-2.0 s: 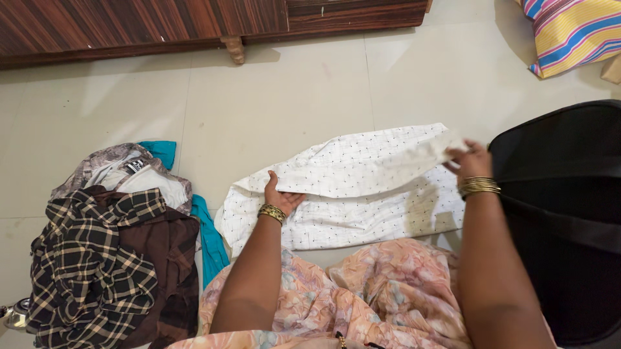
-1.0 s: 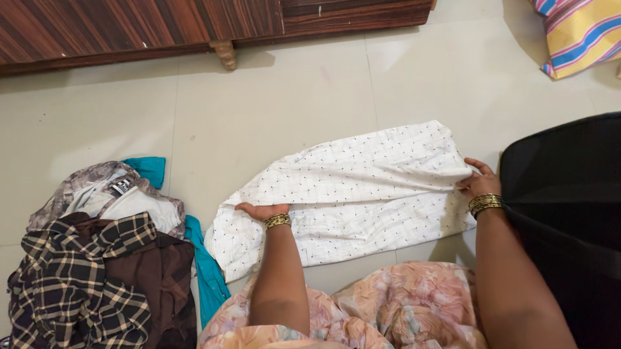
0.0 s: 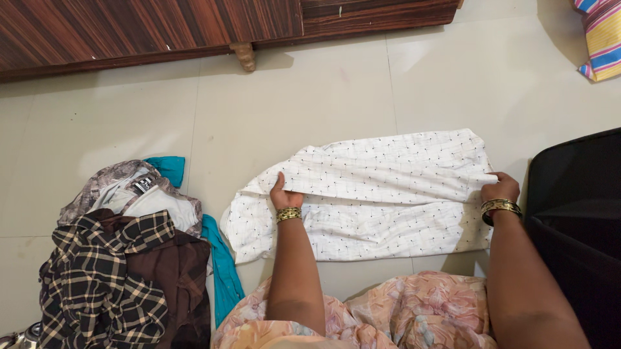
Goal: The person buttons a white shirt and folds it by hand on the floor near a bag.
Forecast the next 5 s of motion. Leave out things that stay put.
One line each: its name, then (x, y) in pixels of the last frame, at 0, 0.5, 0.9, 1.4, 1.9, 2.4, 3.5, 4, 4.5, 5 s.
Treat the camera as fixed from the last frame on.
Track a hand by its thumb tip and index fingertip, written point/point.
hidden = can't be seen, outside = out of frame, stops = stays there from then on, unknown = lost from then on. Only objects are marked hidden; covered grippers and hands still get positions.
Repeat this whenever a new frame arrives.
left hand: (278, 173)/(286, 166) (257, 170)/(246, 179) (311, 203)/(307, 190) (307, 212)/(295, 191) (295, 200)/(283, 188) (259, 187)/(239, 190) (280, 177)/(276, 172) (286, 175)/(278, 162) (268, 195)/(269, 191) (344, 202)/(333, 181)
right hand: (490, 187)/(486, 176) (483, 187)/(493, 174) (419, 205)/(420, 180) (370, 161)/(370, 155) (337, 161)/(336, 150) (480, 178)/(488, 176) (428, 188)/(434, 171) (466, 150)/(454, 122) (483, 177)/(469, 173) (348, 196)/(345, 175)

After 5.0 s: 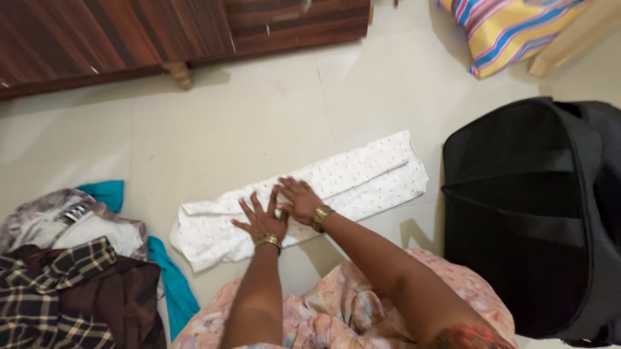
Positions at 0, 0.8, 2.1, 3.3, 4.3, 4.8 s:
white patterned shirt: (306, 202) (322, 201) (302, 199) (269, 203) stops
left hand: (285, 209)/(272, 190) (248, 213)/(220, 195) (230, 213)/(217, 201) (294, 226)/(280, 222) (297, 230)/(289, 232) (295, 235)/(291, 229)
right hand: (288, 203)/(284, 183) (380, 165)/(392, 147) (383, 166)/(394, 162) (345, 206)/(341, 192) (350, 221)/(340, 210) (351, 218)/(341, 211)

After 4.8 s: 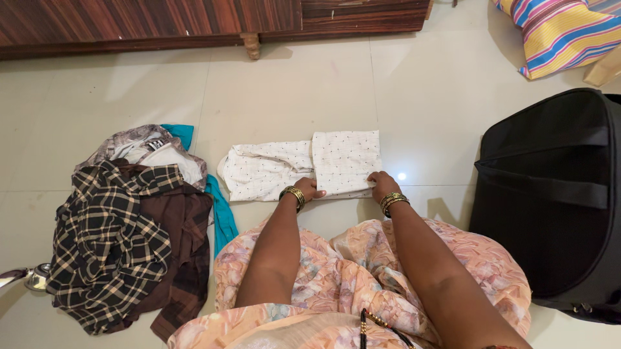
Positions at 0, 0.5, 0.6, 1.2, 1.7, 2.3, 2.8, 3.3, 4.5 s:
white patterned shirt: (306, 168) (307, 168) (307, 167) (302, 165) (305, 164) (340, 165) (341, 167) (342, 158) (373, 159)
left hand: (325, 195)/(322, 191) (313, 204)/(307, 197) (315, 191)/(311, 186) (336, 198)/(324, 155) (335, 195)/(323, 154) (248, 155)/(238, 145) (244, 144)/(240, 143) (250, 138)/(246, 136) (282, 156)/(276, 156)
right hand: (378, 189)/(370, 181) (382, 193)/(372, 185) (384, 188)/(376, 182) (329, 168)/(333, 147) (367, 149)/(390, 136) (395, 151)/(403, 149) (380, 147)/(390, 133) (288, 185)/(287, 159) (364, 178)/(375, 182)

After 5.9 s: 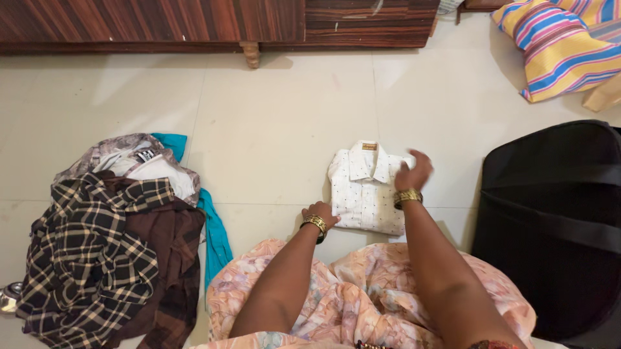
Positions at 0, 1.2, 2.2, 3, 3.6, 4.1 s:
left hand: (339, 219)/(329, 216) (343, 224)/(339, 220) (341, 221)/(331, 217) (323, 174)/(319, 169) (373, 210)/(351, 181) (374, 212)/(357, 186)
right hand: (402, 172)/(403, 157) (353, 167)/(348, 164) (376, 224)/(374, 198) (392, 181)/(398, 173) (365, 191)/(387, 175) (386, 175)/(396, 156)

